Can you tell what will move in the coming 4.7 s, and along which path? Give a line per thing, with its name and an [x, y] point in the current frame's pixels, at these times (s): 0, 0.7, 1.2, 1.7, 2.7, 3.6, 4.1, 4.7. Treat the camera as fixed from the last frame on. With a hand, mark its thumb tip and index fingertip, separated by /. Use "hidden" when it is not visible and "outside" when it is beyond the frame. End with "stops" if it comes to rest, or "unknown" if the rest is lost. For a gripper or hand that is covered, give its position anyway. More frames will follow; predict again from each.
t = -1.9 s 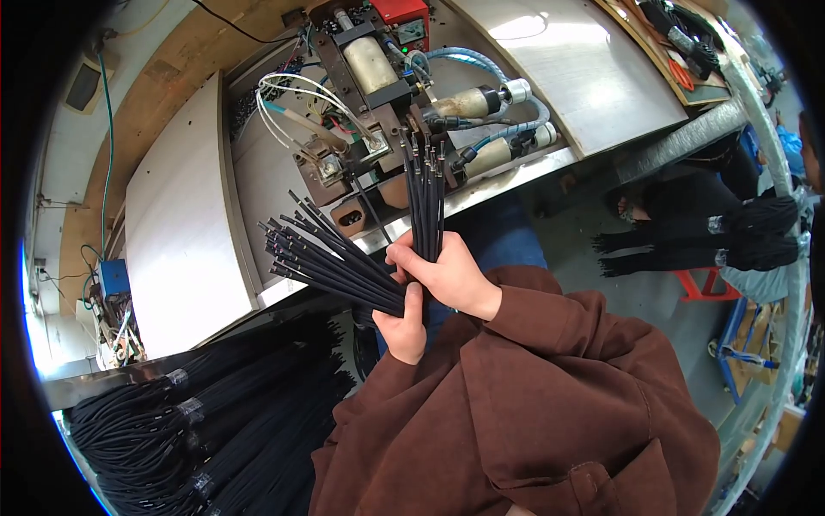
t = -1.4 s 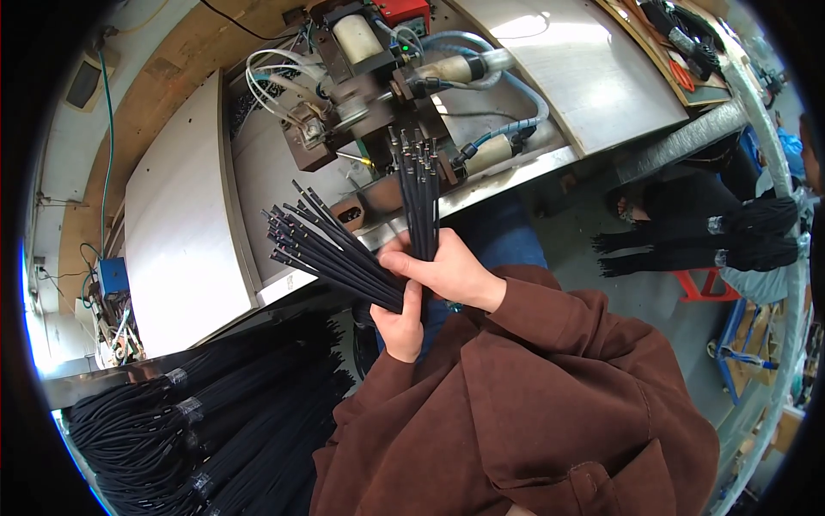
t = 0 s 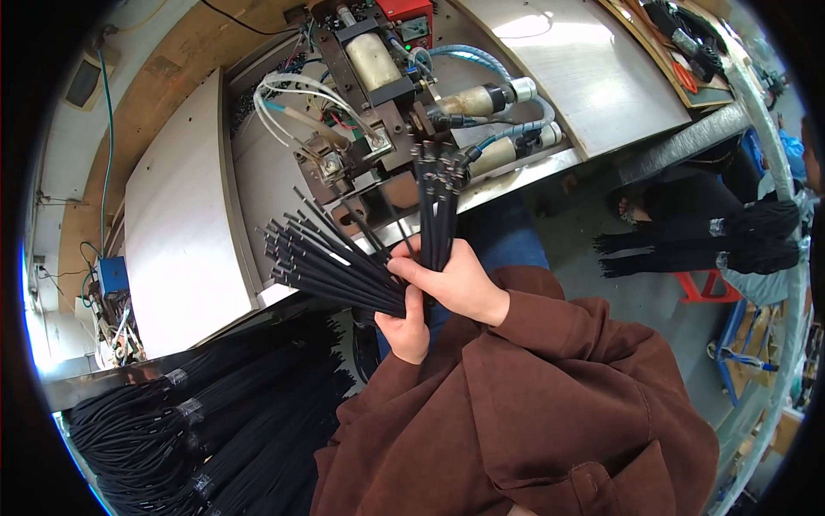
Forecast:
bunch of metal-tipped black cords: [437, 217] [420, 201] [426, 205] [417, 202] [412, 205] [419, 206] [433, 215] [430, 219]
right hand: [394, 265]/[395, 261] [387, 242]/[390, 250] [391, 247]/[391, 251] [384, 249]/[384, 249] [385, 253]/[386, 249] [389, 251]/[391, 256] [399, 258]/[398, 264] [397, 266]/[397, 264]

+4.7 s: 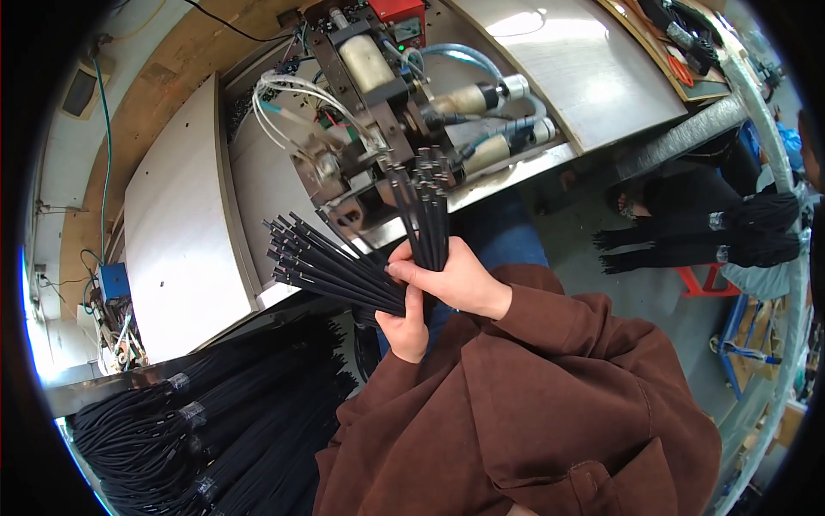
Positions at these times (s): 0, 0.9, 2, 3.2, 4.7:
bunch of black cords: [338, 270] [333, 258] [328, 254] [331, 253] [330, 268]
bunch of metal-tipped black cords: [428, 219] [413, 211] [418, 202] [414, 204] [431, 213]
right hand: [396, 266]/[396, 265] [387, 259]/[388, 257] [390, 247]/[389, 250] [386, 254]/[387, 252] [397, 259]/[398, 261]

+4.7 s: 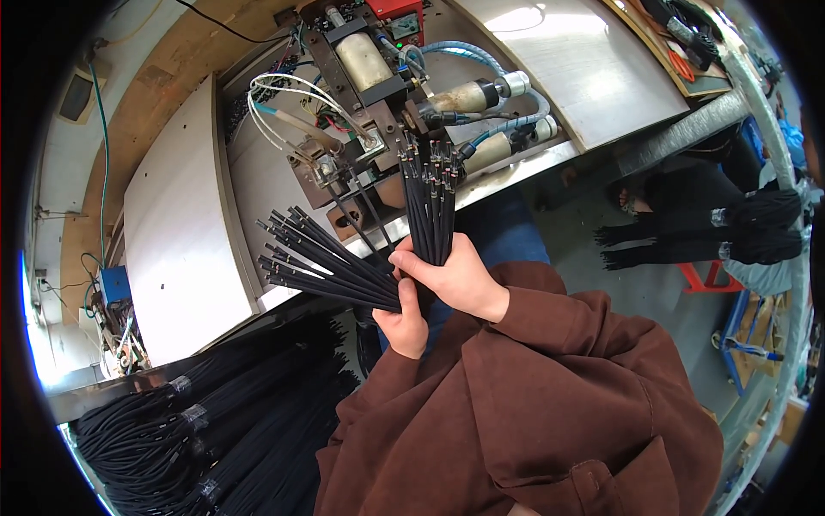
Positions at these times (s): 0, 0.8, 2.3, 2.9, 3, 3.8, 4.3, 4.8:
bunch of black cords: [330, 268] [329, 258] [323, 249] [331, 259] [329, 262] [316, 266] [313, 261] [331, 261]
bunch of metal-tipped black cords: [431, 212] [405, 204] [431, 197] [444, 207] [446, 207] [437, 192] [420, 190] [413, 205]
left hand: [403, 281]/[405, 268] [401, 275]/[398, 259] [394, 272]/[393, 254] [405, 273]/[404, 263] [407, 276]/[405, 265] [389, 272]/[398, 266] [383, 269]/[391, 261] [400, 278]/[395, 257]
right hand: [396, 259]/[398, 261] [384, 253]/[385, 251] [390, 241]/[388, 241] [400, 260]/[397, 257] [398, 258]/[396, 254] [392, 244]/[391, 247] [382, 239]/[381, 244] [385, 264]/[385, 259]

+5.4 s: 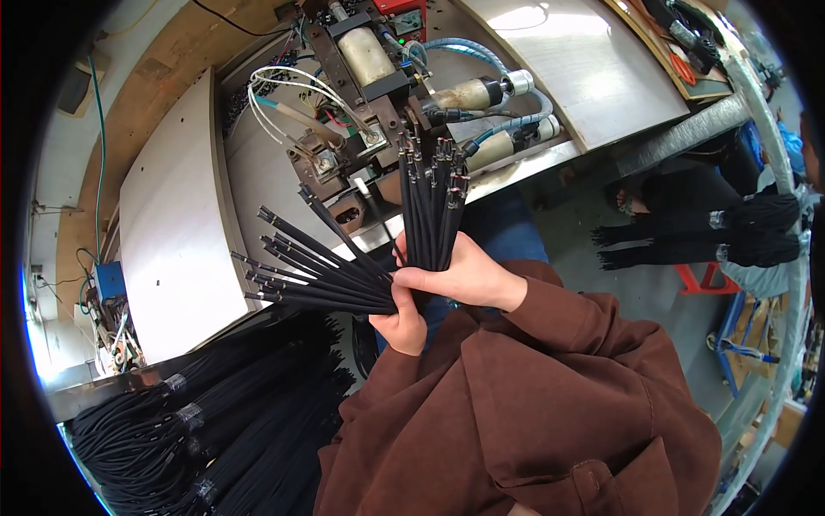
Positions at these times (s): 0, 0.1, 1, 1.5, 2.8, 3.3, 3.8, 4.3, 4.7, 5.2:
bunch of black cords: [326, 276] [325, 274] [308, 256] [324, 268] [362, 252] [337, 267] [333, 256] [340, 261] [329, 269] [328, 265]
bunch of metal-tipped black cords: [431, 217] [435, 217] [422, 186] [465, 215] [507, 252] stops
small bunch of metal-tipped black cords: hidden hidden hidden hidden hidden [381, 225] [372, 217] [431, 218] [428, 207] [422, 205]
left hand: [398, 281]/[400, 265] [397, 282]/[401, 268] [379, 265]/[388, 258] [392, 272]/[403, 266] [423, 290]/[426, 287] [413, 289]/[414, 282] [405, 281]/[405, 276] [404, 283]/[403, 271] [399, 288]/[404, 279] [402, 286]/[407, 277]
right hand: [399, 268]/[400, 259] [404, 276]/[405, 264] [382, 238]/[384, 241] [416, 253]/[422, 257] [408, 273]/[406, 265] [402, 259]/[398, 264] [393, 247]/[391, 256] [393, 261]/[388, 265] [398, 251]/[392, 258] [395, 245]/[392, 256]

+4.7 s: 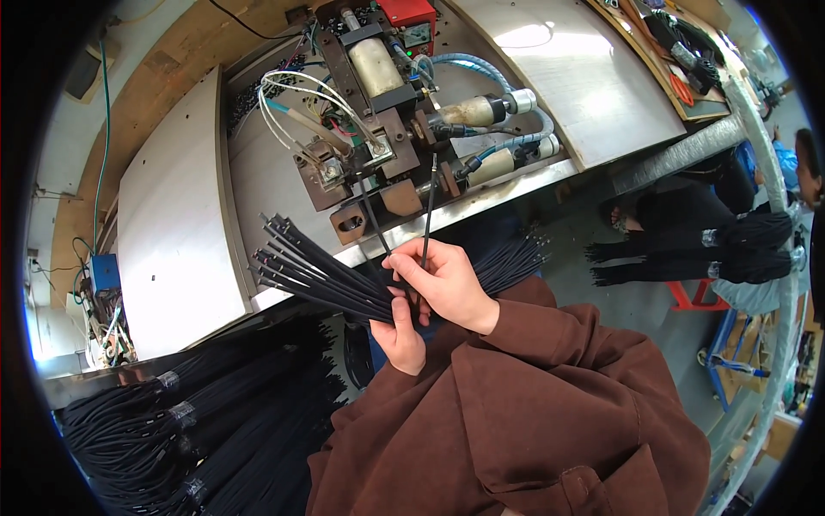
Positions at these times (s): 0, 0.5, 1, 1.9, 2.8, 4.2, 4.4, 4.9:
bunch of black cords: [327, 276] [327, 271] [335, 265] [336, 255] [331, 261] stops

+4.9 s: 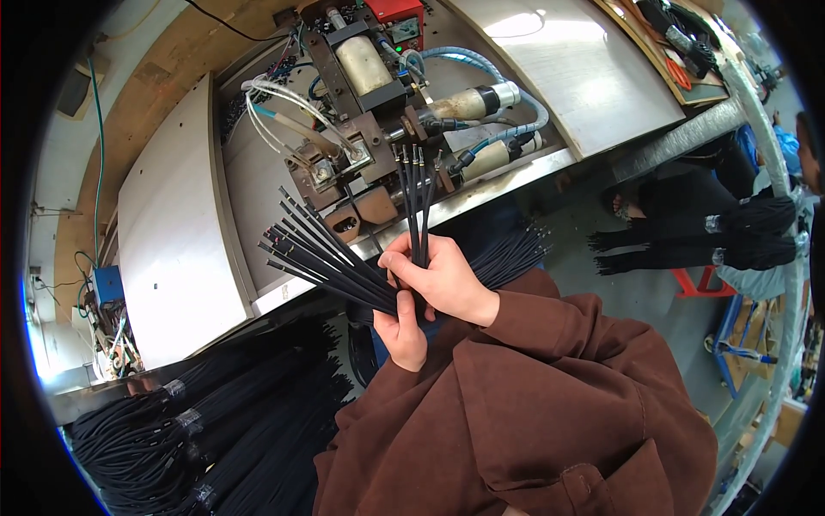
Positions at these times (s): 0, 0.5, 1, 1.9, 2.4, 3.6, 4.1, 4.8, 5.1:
bunch of black cords: [333, 262] [335, 263] [323, 254] [319, 264] [325, 267] [344, 284] [341, 277] stops
small bunch of metal-tipped black cords: [418, 217] [423, 217] [412, 205] [414, 209] [412, 221] [440, 234] [427, 226] [433, 231] [424, 223]
left hand: [401, 293]/[402, 276] [400, 291]/[403, 276] [393, 284]/[398, 275] [390, 286]/[399, 276] [396, 289]/[398, 271] [408, 296]/[414, 286] stops
right hand: [387, 257]/[387, 265] [395, 262]/[392, 265] [385, 249]/[385, 255] [386, 253]/[386, 259] [379, 266]/[376, 267] [402, 270]/[397, 272] [397, 261]/[392, 268] [395, 271]/[391, 269] [390, 261]/[390, 266]

